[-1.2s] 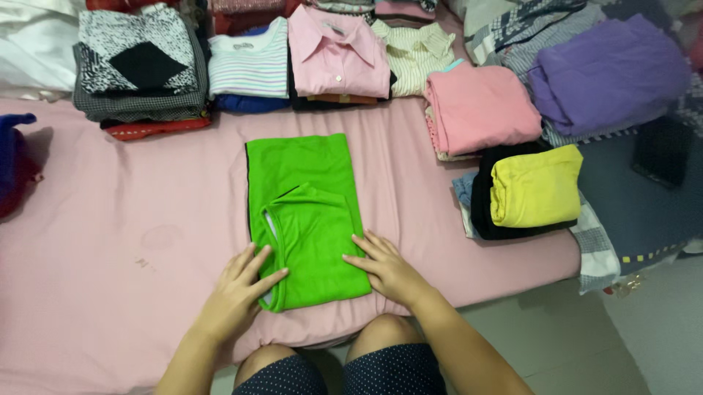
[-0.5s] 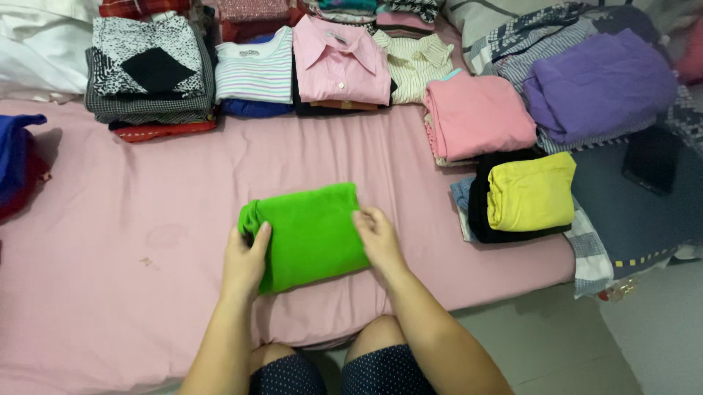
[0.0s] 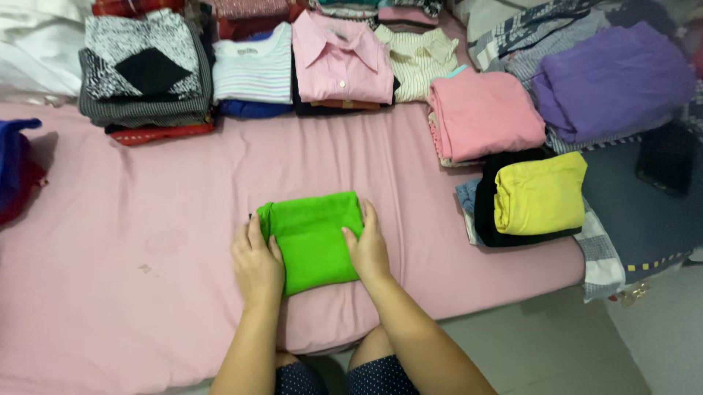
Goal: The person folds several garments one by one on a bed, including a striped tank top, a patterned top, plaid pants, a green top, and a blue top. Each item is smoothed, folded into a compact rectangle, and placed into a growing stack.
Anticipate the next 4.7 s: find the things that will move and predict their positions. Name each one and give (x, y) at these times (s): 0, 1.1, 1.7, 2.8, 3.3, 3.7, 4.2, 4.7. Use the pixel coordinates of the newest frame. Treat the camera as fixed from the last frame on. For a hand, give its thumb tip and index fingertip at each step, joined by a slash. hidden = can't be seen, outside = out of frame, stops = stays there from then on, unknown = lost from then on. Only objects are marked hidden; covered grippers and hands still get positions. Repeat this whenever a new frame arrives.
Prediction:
bright green top: (314, 241) (306, 288) (353, 324) (314, 306) outside (76, 38) (40, 40) (40, 40)
blue printed T-shirt: (12, 157) (12, 157) (12, 157) (12, 157) (12, 157) (12, 157) (12, 157) outside
left hand: (274, 239)/(256, 215) (265, 265)/(231, 251) (279, 286)/(281, 273) (286, 287)/(276, 264) (106, 104)/(62, 82) (149, 92)/(145, 99) (103, 125)/(86, 121) outside
right hand: (344, 228)/(364, 201) (348, 260)/(369, 229) (385, 274)/(354, 256) (359, 271)/(347, 258) (324, 297)/(332, 264) (342, 288)/(332, 275) (336, 295)/(338, 272) (341, 290)/(341, 269)

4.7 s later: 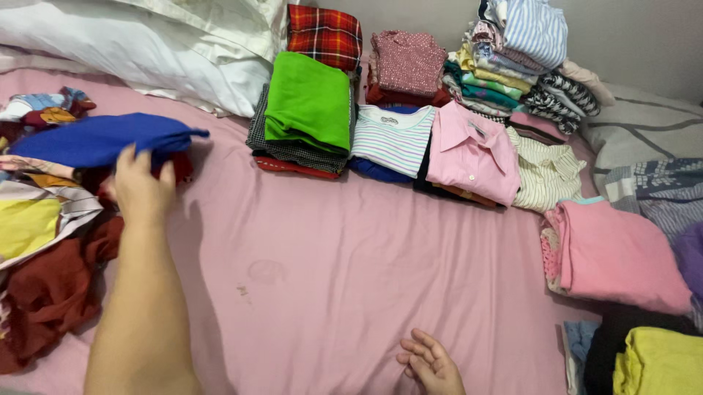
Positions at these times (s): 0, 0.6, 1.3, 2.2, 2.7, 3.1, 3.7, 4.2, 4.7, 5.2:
blue printed T-shirt: (108, 140) (425, 379) outside outside (538, 373) (458, 303) outside outside outside (489, 383)
left hand: (169, 170)/(149, 156) (348, 230)/(322, 219) (376, 320)/(390, 269) (239, 157)/(262, 131) (178, 151)/(202, 126) (268, 197)/(264, 189) (9, 157)/(6, 124) (374, 352)/(351, 217) (509, 310)/(479, 284) (162, 208)/(155, 208)
right hand: (414, 357)/(415, 334) (449, 380)/(482, 333) (668, 365)/(682, 348) outside outside (672, 268)/(661, 249) outside outside (445, 351)/(454, 308) outside

